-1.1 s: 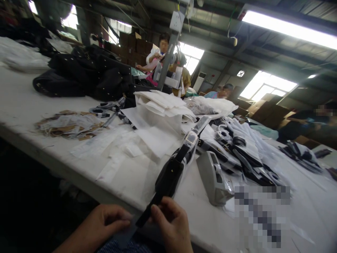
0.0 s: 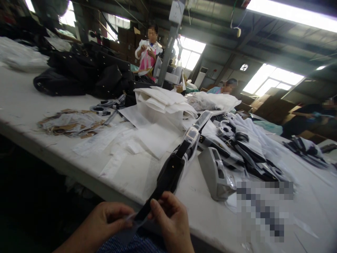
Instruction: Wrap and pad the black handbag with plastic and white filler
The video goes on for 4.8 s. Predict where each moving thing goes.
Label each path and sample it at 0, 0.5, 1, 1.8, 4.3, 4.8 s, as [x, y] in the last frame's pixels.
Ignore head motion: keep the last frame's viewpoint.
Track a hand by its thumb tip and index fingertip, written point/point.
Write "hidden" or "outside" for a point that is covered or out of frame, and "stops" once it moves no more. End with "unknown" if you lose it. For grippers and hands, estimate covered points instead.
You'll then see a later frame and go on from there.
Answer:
black handbag with straps: [178, 162] [179, 160] [182, 156] [181, 158] [182, 154] [181, 155]
clear plastic sleeve: [130, 226] [151, 204] [159, 192] [157, 195] [156, 199] [154, 200]
left hand: [133, 223]/[135, 221] [157, 188]/[160, 185] [166, 169]/[168, 167] [163, 178]/[161, 177] unknown
right hand: [152, 200]/[152, 202] [165, 203]/[160, 194] [165, 181]/[160, 184] [169, 174]/[162, 182] [171, 173]/[164, 182] [171, 172]/[164, 182]

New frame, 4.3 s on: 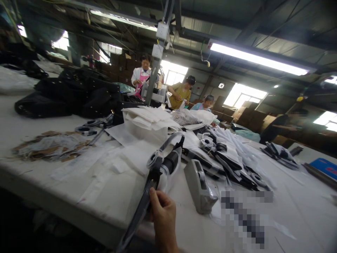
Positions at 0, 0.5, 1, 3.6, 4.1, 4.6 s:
clear plastic sleeve: [137, 219] [135, 221] [136, 218] hidden hidden [140, 188]
piece of clear tape: hidden hidden hidden hidden [209, 210] [183, 213]
right hand: [151, 189]/[146, 200] [151, 189]/[145, 199] [151, 189]/[144, 198] [218, 189]/[215, 192] [212, 207]/[208, 212] [184, 215]/[181, 214]

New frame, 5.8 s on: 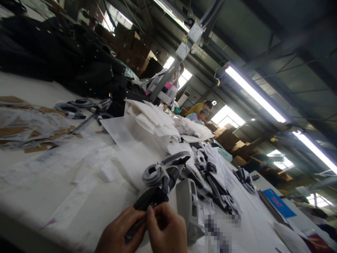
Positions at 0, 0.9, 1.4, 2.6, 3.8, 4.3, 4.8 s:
black handbag with straps: [159, 188] [165, 190] [165, 192] [169, 192] hidden [152, 189] [149, 184]
clear plastic sleeve: [136, 226] [140, 219] [140, 214] [141, 224] hidden hidden hidden
piece of clear tape: [150, 207] [150, 216] hidden hidden hidden hidden hidden
left hand: [146, 222]/[148, 220] [147, 219]/[149, 216] [142, 213]/[139, 215] [150, 224]/[135, 238] unknown
right hand: [150, 206]/[150, 222] [153, 221]/[157, 217] [156, 223]/[155, 227] [143, 215]/[137, 229] [193, 205]/[185, 200] [192, 165]/[180, 163] [187, 166]/[181, 172]

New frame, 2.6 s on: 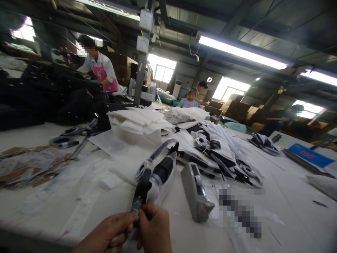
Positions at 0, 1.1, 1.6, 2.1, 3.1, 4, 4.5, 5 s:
black handbag with straps: [155, 181] hidden [153, 184] [147, 180] [163, 187] hidden hidden [158, 197]
clear plastic sleeve: hidden hidden hidden hidden hidden [213, 198] [229, 191] outside
right hand: [136, 207]/[133, 220] [178, 185]/[174, 183] [183, 150]/[175, 151] [179, 152]/[176, 159] [172, 227]/[172, 230] [211, 194]/[215, 196] [225, 197]/[219, 195] outside

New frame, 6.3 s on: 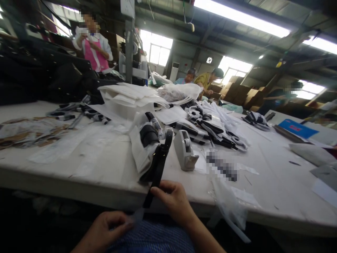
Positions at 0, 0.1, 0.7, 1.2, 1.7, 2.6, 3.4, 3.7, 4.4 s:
black handbag with straps: [149, 150] [150, 148] [153, 152] [156, 151] [158, 153] [162, 150] [159, 148] [161, 147] [158, 146]
clear plastic sleeve: [136, 219] [135, 220] [134, 223] [136, 215] [138, 213] [168, 182] [166, 176] [169, 173] [166, 168]
left hand: [134, 222]/[131, 232] [133, 224]/[129, 233] [134, 218]/[134, 225] [134, 217]/[131, 221] [147, 198]/[149, 198] [172, 173]/[170, 174] [165, 174]/[160, 165] [169, 167]/[169, 162] [163, 168]/[160, 163]
right hand: [151, 188]/[149, 192] [153, 186]/[150, 188] [151, 187]/[149, 187] [157, 187]/[154, 188] [158, 187]/[155, 188] [180, 175]/[169, 172] [176, 169]/[168, 172] [180, 167]/[169, 170] [177, 164]/[168, 171]

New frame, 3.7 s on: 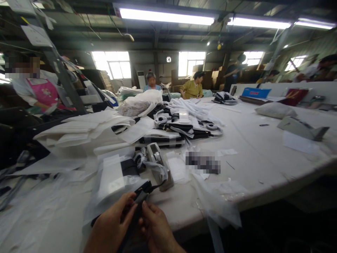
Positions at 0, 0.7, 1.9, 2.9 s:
clear plastic sleeve: [134, 214] [131, 209] [137, 205] [121, 233]
left hand: [134, 206]/[135, 196] [128, 210]/[127, 202] [134, 215]/[140, 203] [110, 243]/[115, 225]
right hand: [144, 201]/[139, 206] [140, 200]/[137, 210] [139, 193]/[134, 211] [137, 197]/[134, 212]

